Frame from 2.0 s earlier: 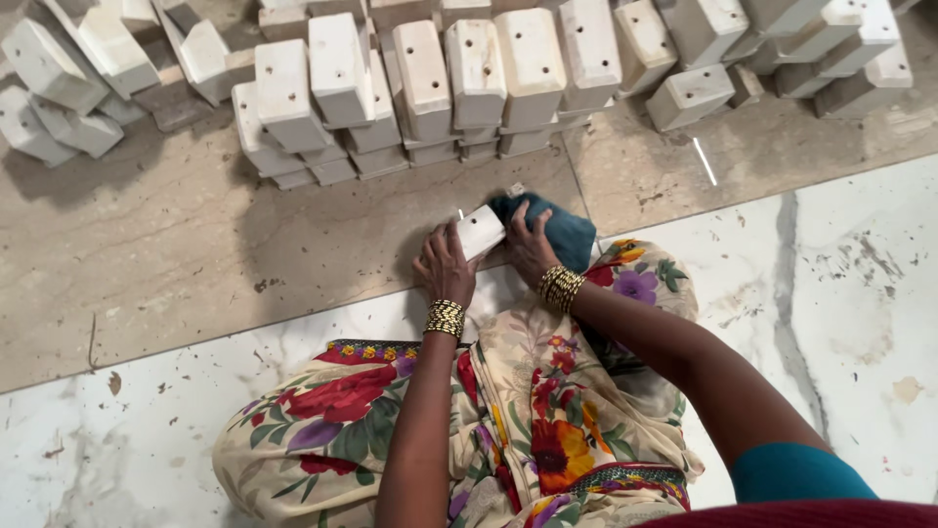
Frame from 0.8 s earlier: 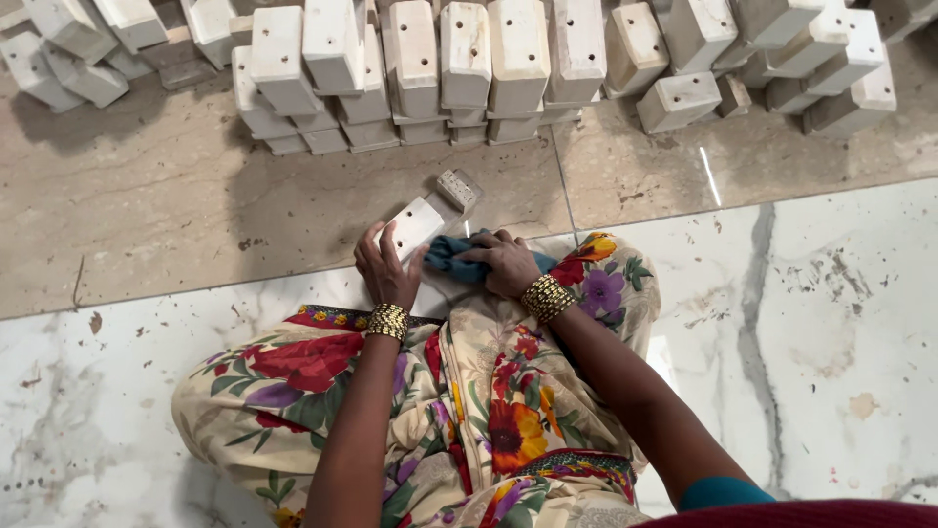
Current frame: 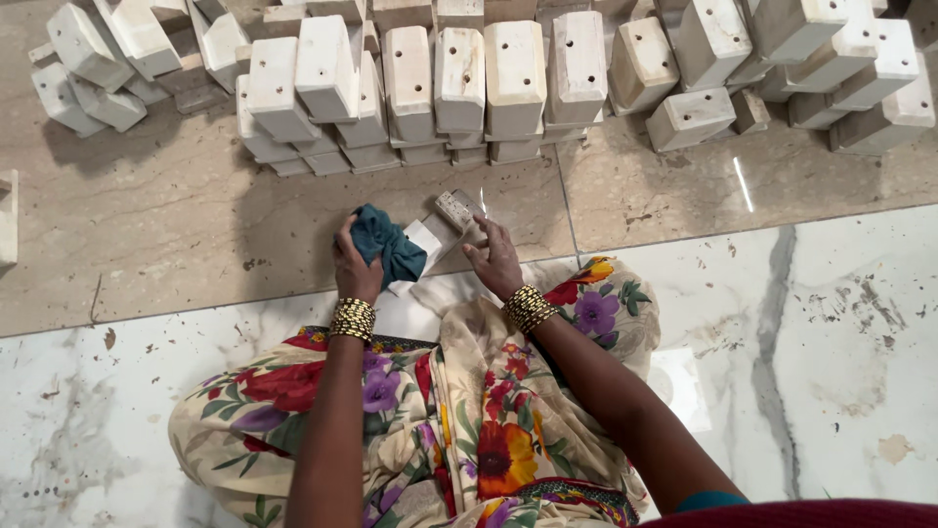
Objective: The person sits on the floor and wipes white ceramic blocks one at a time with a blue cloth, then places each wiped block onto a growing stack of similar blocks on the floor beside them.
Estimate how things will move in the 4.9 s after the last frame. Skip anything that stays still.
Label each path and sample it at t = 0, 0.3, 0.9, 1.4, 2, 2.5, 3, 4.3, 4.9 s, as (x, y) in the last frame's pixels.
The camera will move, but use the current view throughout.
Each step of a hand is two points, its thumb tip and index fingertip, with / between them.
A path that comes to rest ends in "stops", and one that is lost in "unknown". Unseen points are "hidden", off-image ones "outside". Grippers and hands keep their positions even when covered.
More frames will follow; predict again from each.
blue cloth: (385, 243) (404, 275) (404, 279) (445, 274) (450, 276) (441, 286) (435, 294) (430, 265) (389, 259)
white block with two holes: (429, 239) (449, 265) (479, 264) (439, 115) (379, 65) (379, 80) stops
white block with two holes: (797, 26) (797, 26) (797, 26) (797, 26) (797, 26) hidden hidden (668, 208) (451, 223)
left hand: (380, 246)/(349, 212) (397, 284)/(374, 246) (388, 270)/(355, 247) (434, 258)/(407, 230) (440, 266)/(415, 236) (407, 255)/(443, 255) (436, 304)/(421, 263) (434, 253)/(400, 236) (377, 251)/(361, 237)
right hand: (463, 247)/(476, 209) (454, 255)/(467, 218) (484, 280)/(512, 223) (474, 145)/(526, 89) (401, 33)/outside (438, 284)/(447, 250) (488, 260)/(485, 248) (676, 237)/(704, 190) (456, 267)/(466, 210)

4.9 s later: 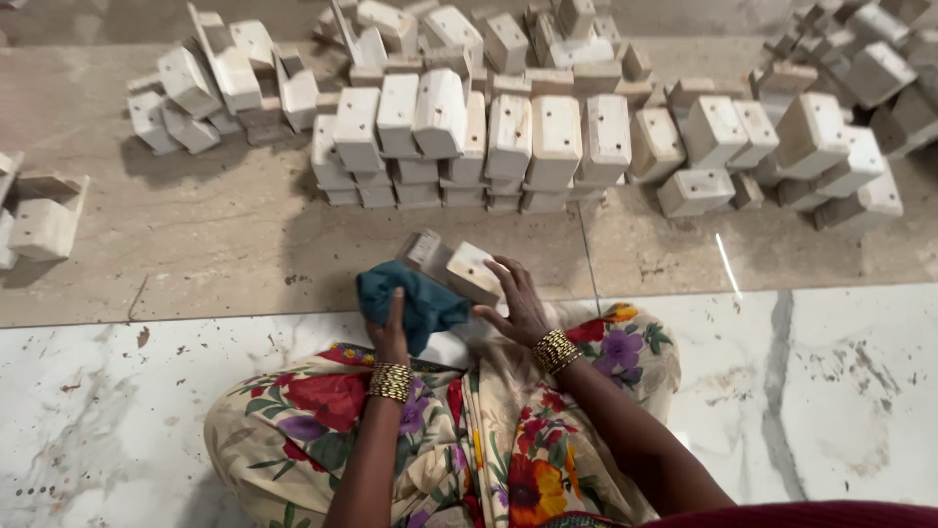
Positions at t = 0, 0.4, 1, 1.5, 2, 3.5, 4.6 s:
blue cloth: (410, 301) (525, 233) (544, 267) (471, 263) (495, 267) (525, 274) (516, 325)
white block with two holes: (473, 271) (470, 279) (465, 278) (438, 307) (447, 297) (457, 295) (450, 282)
left hand: (402, 291)/(386, 278) (424, 306)/(430, 300) (496, 284)/(422, 280) (445, 328)/(413, 295) (456, 322)/(432, 284) (464, 321)/(438, 284) (463, 304)/(430, 271)
right hand: (475, 312)/(490, 258) (529, 257)/(535, 228) (551, 280)/(555, 260) (484, 282)/(463, 265) (490, 313)/(488, 301) (517, 277)/(503, 265) (512, 350)/(512, 340)

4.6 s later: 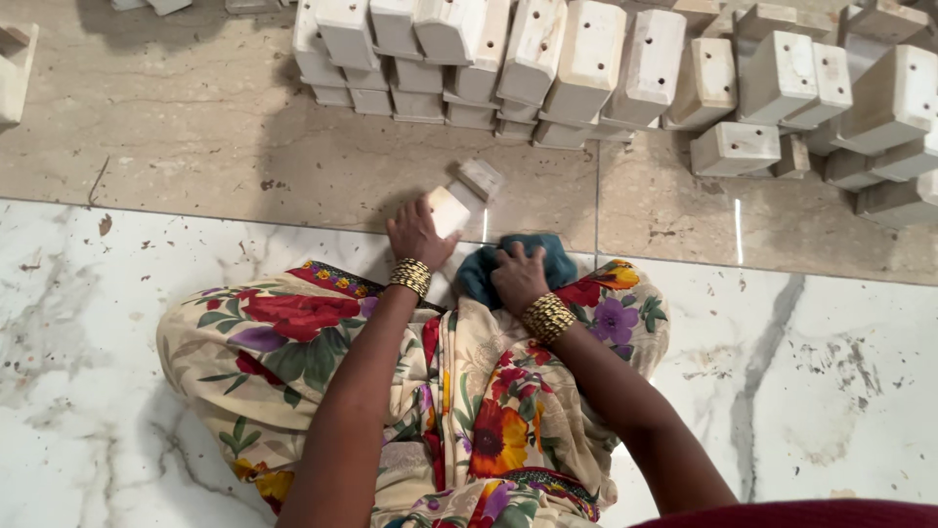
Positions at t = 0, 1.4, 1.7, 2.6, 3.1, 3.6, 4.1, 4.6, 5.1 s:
blue cloth: (510, 264) (494, 240) (493, 239) (425, 239) (423, 248) (429, 233) (398, 220) (453, 189) (428, 187)
white block with two holes: (444, 211) outside (506, 24) stops
white block with two holes: (778, 76) (778, 76) (778, 76) (778, 76) (784, 85) (759, 191) (567, 219) (495, 215) (500, 198)
left hand: (458, 235)/(427, 194) (521, 50)/outside (499, 98)/(448, 45) (443, 260)/(434, 221) (440, 273)/(432, 234) (451, 254)/(440, 216) (396, 214)/(367, 202) (464, 220)/(472, 167) (419, 211)/(417, 173)
right hand: (500, 289)/(502, 279) (481, 259)/(483, 233) (483, 256)/(485, 232) (618, 187)/(624, 173) (757, 110)/(848, 78) (734, 221)/(784, 222) (592, 250)/(602, 198) (509, 259)/(514, 205) (499, 254)/(508, 202)

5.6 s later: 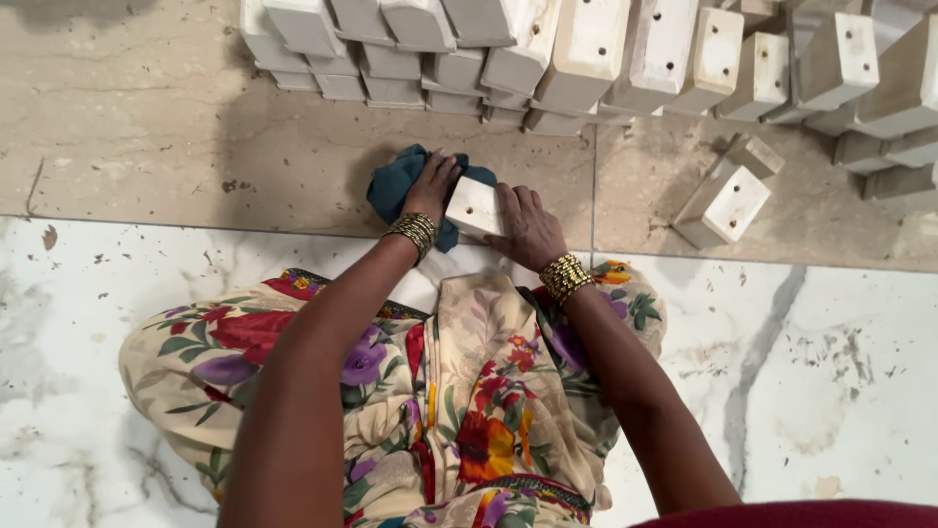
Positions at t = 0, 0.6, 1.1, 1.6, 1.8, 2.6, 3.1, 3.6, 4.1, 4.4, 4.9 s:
blue cloth: (413, 185) (316, 232) (498, 187) (546, 198) (550, 202) (489, 195) (487, 217) (482, 235) (494, 229) (485, 235) (431, 255)
white block with two holes: (478, 207) (503, 183) (470, 207) (479, 193) (481, 188) (369, 231) (384, 233) (451, 212) outside outside outside
left hand: (443, 187)/(463, 153) (331, 239)/(305, 224) (482, 219)/(475, 190) (501, 193)/(441, 158) (522, 192)/(455, 148) (365, 242)/(338, 181) (397, 232)/(373, 221) (459, 243)/(400, 178) outside (610, 30)/outside (428, 258)/(411, 222)
right hand: (487, 243)/(498, 184) (498, 211)/(526, 162) (483, 203)/(483, 154) (546, 202)/(558, 165) (550, 185)/(571, 158) (471, 221)/(481, 179) (484, 223)/(479, 191) (474, 237)/(470, 201) (465, 230)/(468, 199) (469, 239)/(467, 195) (433, 286)/(421, 232)

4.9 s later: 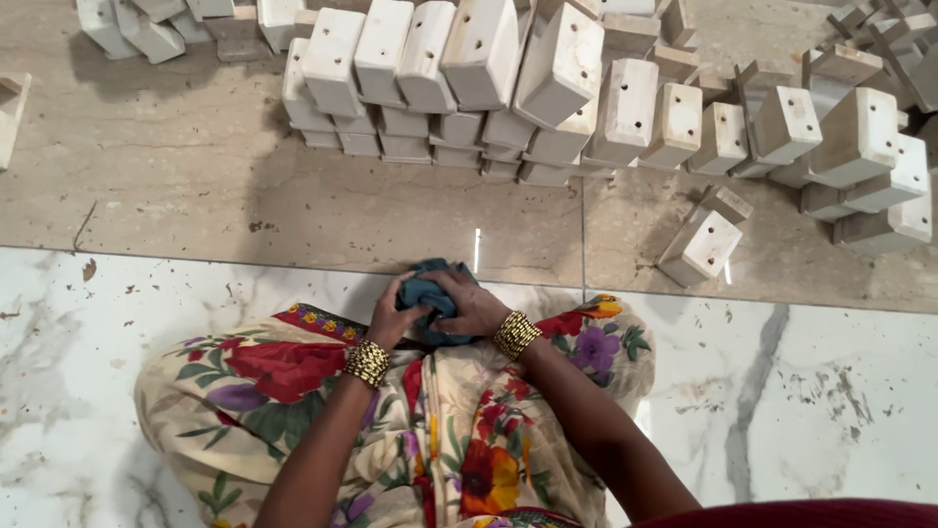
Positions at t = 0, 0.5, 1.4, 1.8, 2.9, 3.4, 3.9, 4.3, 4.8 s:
blue cloth: (435, 298) (453, 270) (427, 263) (428, 260) (423, 298) (522, 233) (540, 259) (583, 258) (573, 260)
white block with two holes: (560, 63) (573, 61) (552, 86) stops
white block with two holes: (701, 245) (701, 245) (701, 245) (668, 243) (465, 242) (467, 251) (472, 254) (451, 259) (456, 271)
left hand: (432, 302)/(417, 269) (427, 261)/(424, 248) (397, 262)/(390, 247) (397, 260)/(387, 247) (396, 259)/(421, 243) (480, 295)/(442, 229) (471, 286)/(449, 231) (449, 290)/(432, 234) (452, 302)/(436, 247)
right hand: (436, 326)/(426, 276) (559, 87)/(623, 40) (656, 188)/(717, 170) (621, 250)/(665, 223) (428, 296)/(415, 247) (516, 270)/(493, 220) (514, 295)/(514, 279) (566, 268)/(558, 228) (540, 276)/(536, 262)

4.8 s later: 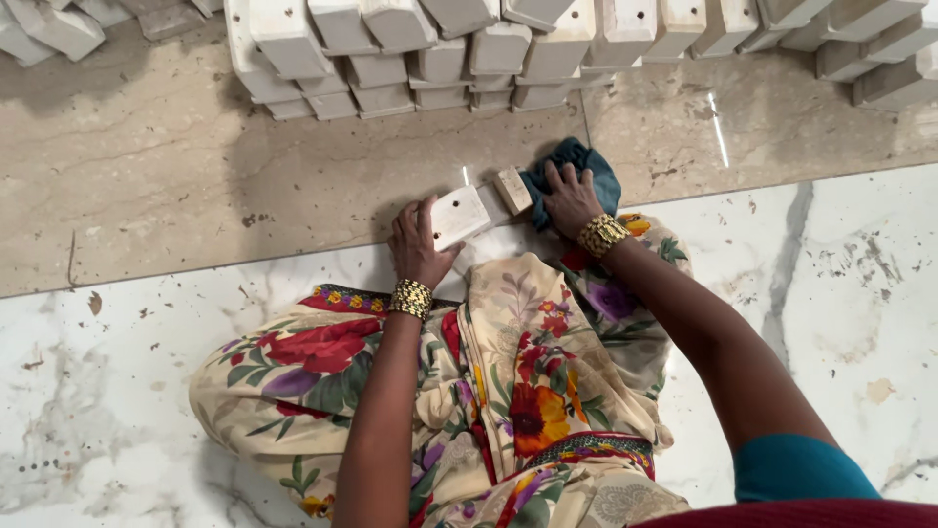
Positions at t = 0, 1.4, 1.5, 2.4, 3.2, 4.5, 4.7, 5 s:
blue cloth: (575, 179) (417, 202) (401, 208) (409, 222) (440, 223) (453, 235) (427, 213) (357, 228)
white block with two holes: (457, 217) (458, 195) (449, 194) (580, 184) outside stops
white block with two holes: (677, 26) (677, 26) (677, 26) (677, 26) (677, 26) (665, 127) (673, 162) (676, 199)
left hand: (460, 249)/(431, 196) (415, 182)/(392, 175) (398, 188)/(391, 193) (400, 207)/(390, 197) (433, 209)/(423, 200) (462, 239)/(443, 201) (434, 210)/(394, 197) (351, 222)/(320, 212)
right hand: (544, 203)/(536, 189) (477, 214)/(482, 158) (472, 212)/(481, 162) (592, 189)/(622, 154) outside (639, 155)/(708, 105) (654, 198)/(701, 151) (674, 235)/(708, 174)

